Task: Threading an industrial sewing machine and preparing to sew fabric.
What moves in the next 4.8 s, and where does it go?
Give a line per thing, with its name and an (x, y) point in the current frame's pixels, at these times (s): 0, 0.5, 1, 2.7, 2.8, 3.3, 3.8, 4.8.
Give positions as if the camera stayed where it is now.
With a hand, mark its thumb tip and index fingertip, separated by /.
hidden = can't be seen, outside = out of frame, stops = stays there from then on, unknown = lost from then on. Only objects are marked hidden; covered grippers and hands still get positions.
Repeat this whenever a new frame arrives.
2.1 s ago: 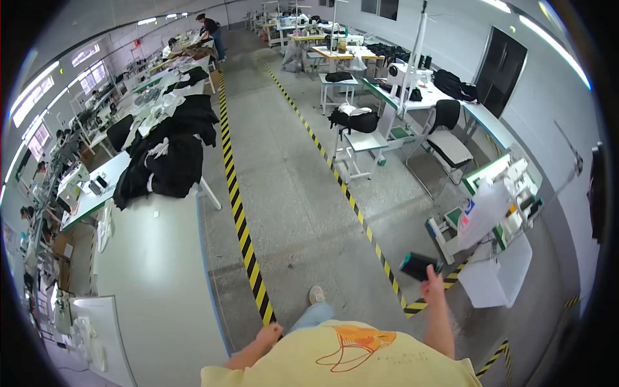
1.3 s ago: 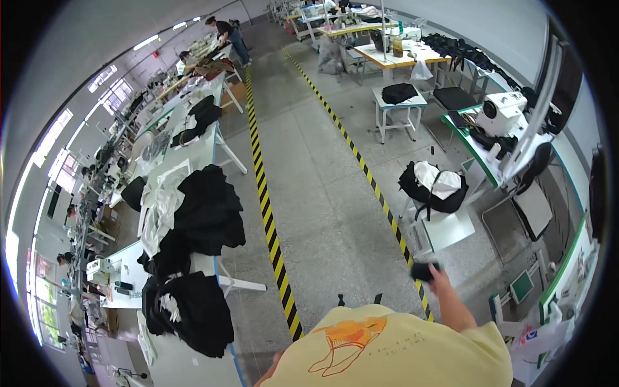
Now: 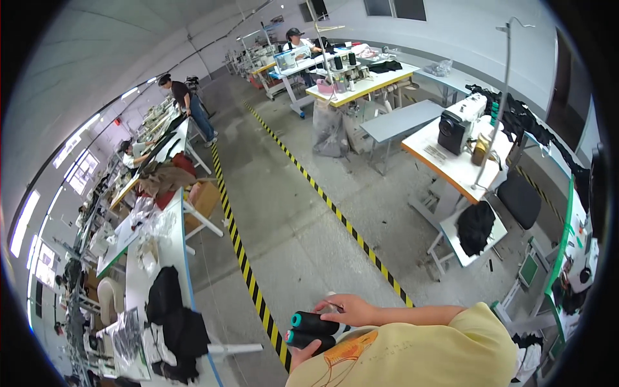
black thread cone with red-labelled tip: (309, 341) (295, 180) (257, 149) (318, 60) (320, 69) (323, 72) (318, 65) (314, 62)
black thread cone with plain teal tip: (314, 323) (316, 168) (310, 89) (324, 66) stops
left hand: (321, 341)/(310, 318) (301, 181)/(303, 175) (253, 145)/(259, 149) (316, 63)/(321, 60) (318, 70)/(325, 67) (318, 73)/(320, 72) (318, 69)/(322, 64) (302, 66)/(302, 66)
right hand: (323, 317)/(321, 302) (311, 172)/(320, 163) (307, 94)/(313, 87) (319, 81)/(325, 80) (315, 88)/(320, 87) stops

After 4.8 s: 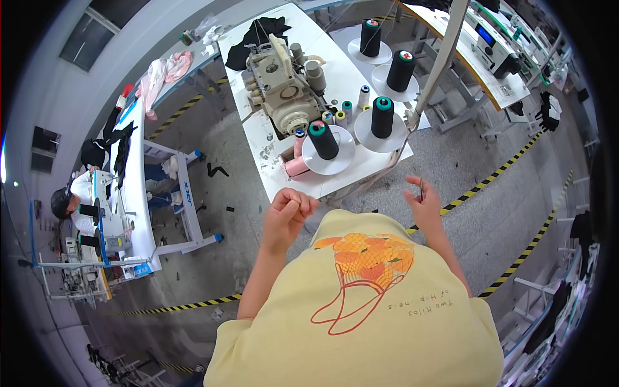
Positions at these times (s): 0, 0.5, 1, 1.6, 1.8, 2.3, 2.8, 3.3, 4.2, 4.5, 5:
small thread snips: (422, 193) (395, 189) (377, 169) (405, 146) (389, 128) (300, 52) (316, 45) (344, 84) (361, 54) (368, 52) (434, 113)
left hand: (296, 201)/(295, 202) (295, 219)/(299, 215) (302, 237)/(303, 235) (286, 93)/(286, 92) (271, 98)/(272, 98) (238, 112)/(241, 108) (223, 116)/(226, 112) (256, 87)/(257, 79) (278, 101)/(266, 96) (257, 133)/(248, 130) (248, 159)/(236, 153)
right hand: (406, 194)/(410, 180) (382, 190)/(382, 178) (360, 171)/(361, 158) (382, 150)/(379, 132) (345, 106)/(319, 71) (275, 93)/(287, 94) (286, 93)/(297, 87) (306, 100)/(282, 86) (307, 66)/(319, 67) (316, 48)/(333, 50) (401, 101)/(414, 79)

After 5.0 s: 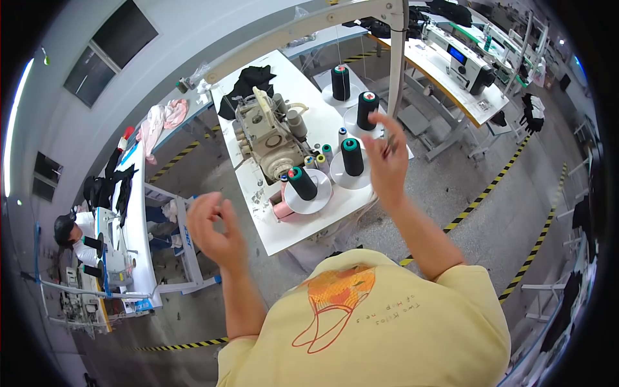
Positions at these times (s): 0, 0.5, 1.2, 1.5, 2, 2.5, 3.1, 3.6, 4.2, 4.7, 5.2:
small thread snips: (388, 146) (365, 217) (372, 150) (397, 147) (369, 157) (377, 118) (390, 97) (392, 120) (347, 72) (366, 36) (322, 22)
left hand: (232, 201)/(222, 195) (337, 196)/(336, 176) (320, 200)/(321, 197) (326, 185)/(327, 184) (398, 344)/(417, 332) (405, 380)/(424, 369) (357, 107)/(342, 90) (343, 106)/(352, 110) (312, 106)/(318, 100) (304, 90)/(305, 76) (267, 72)/(270, 63)
right hand: (357, 141)/(367, 119) (342, 213)/(339, 207) (367, 148)/(366, 148) (382, 151)/(381, 151) (361, 152)/(362, 151) (359, 124)/(359, 128) (369, 104)/(369, 108) (374, 113)/(374, 102) (339, 81)/(320, 82) (333, 73)/(340, 70) (310, 65)/(320, 66)

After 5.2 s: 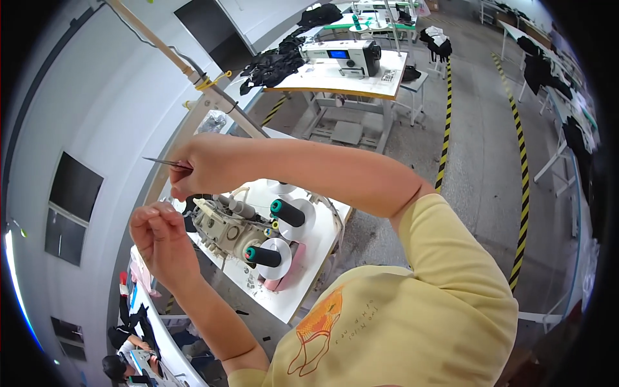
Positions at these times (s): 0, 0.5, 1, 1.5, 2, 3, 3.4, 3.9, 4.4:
small thread snips: (168, 164) (191, 192) (215, 154) (211, 148) (224, 144) (419, 253) (437, 263) (484, 269) hidden
left hand: (157, 220)/(157, 212) (170, 207)/(161, 199) (185, 202)/(187, 202) (189, 199)/(177, 201) (194, 244)/(186, 246) outside outside unknown
right hand: (178, 197)/(187, 191) (191, 201)/(179, 194) (187, 175)/(192, 172) (188, 181)/(194, 178) (197, 156)/(200, 151) (433, 268)/(435, 268) (434, 264)/(437, 265) (482, 268)/(482, 272) (493, 254)/(493, 259)

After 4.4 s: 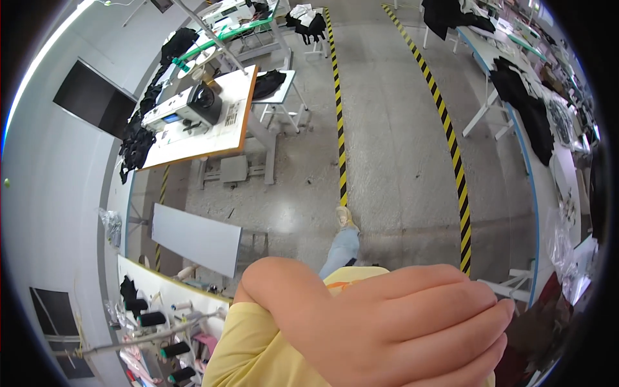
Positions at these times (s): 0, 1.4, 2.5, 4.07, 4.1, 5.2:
small thread snips: hidden (386, 59) (339, 40) (349, 32) (345, 28) hidden
tied bundle of black and white fabric: (307, 22) (307, 22) (307, 22) (307, 22) (307, 22) (293, 21)
small pile of black fabric: (268, 84) (268, 84) (254, 82) (253, 60) (253, 60) hidden
left hand: (492, 333)/(499, 325) (299, 93)/(293, 98) (275, 86)/(257, 96) (292, 55)/(292, 60) (294, 51)/(294, 57) (281, 35)/(290, 38)
right hand: (416, 271)/(419, 273) (383, 56)/(382, 61) (336, 42)/(339, 45) (346, 32)/(349, 36) (342, 28)/(344, 32) (300, 13)/(300, 16)

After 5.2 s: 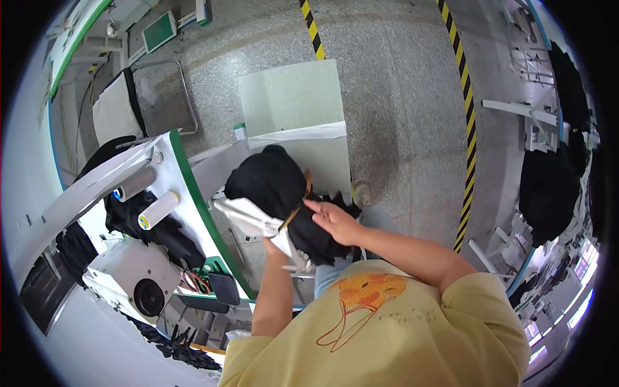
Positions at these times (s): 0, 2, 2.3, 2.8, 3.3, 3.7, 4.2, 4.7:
stool with pale top and white strap: (295, 126) (295, 126) (295, 126) (291, 132) (276, 135) (299, 130) (364, 202) (391, 306)
left hand: (261, 227)/(280, 213) (313, 236)/(307, 236) (321, 173)/(312, 168) (291, 156)/(289, 152) (275, 134)/(273, 127) (253, 127)/(256, 134) (304, 237)/(317, 226) (378, 321)/(380, 305)
right hand: (316, 217)/(308, 201) (431, 207)/(428, 209) (434, 202)/(429, 206) (366, 188)/(364, 192) (373, 169)/(372, 173) (354, 113)/(345, 119) (406, 158)/(396, 159) (411, 243)/(401, 244)

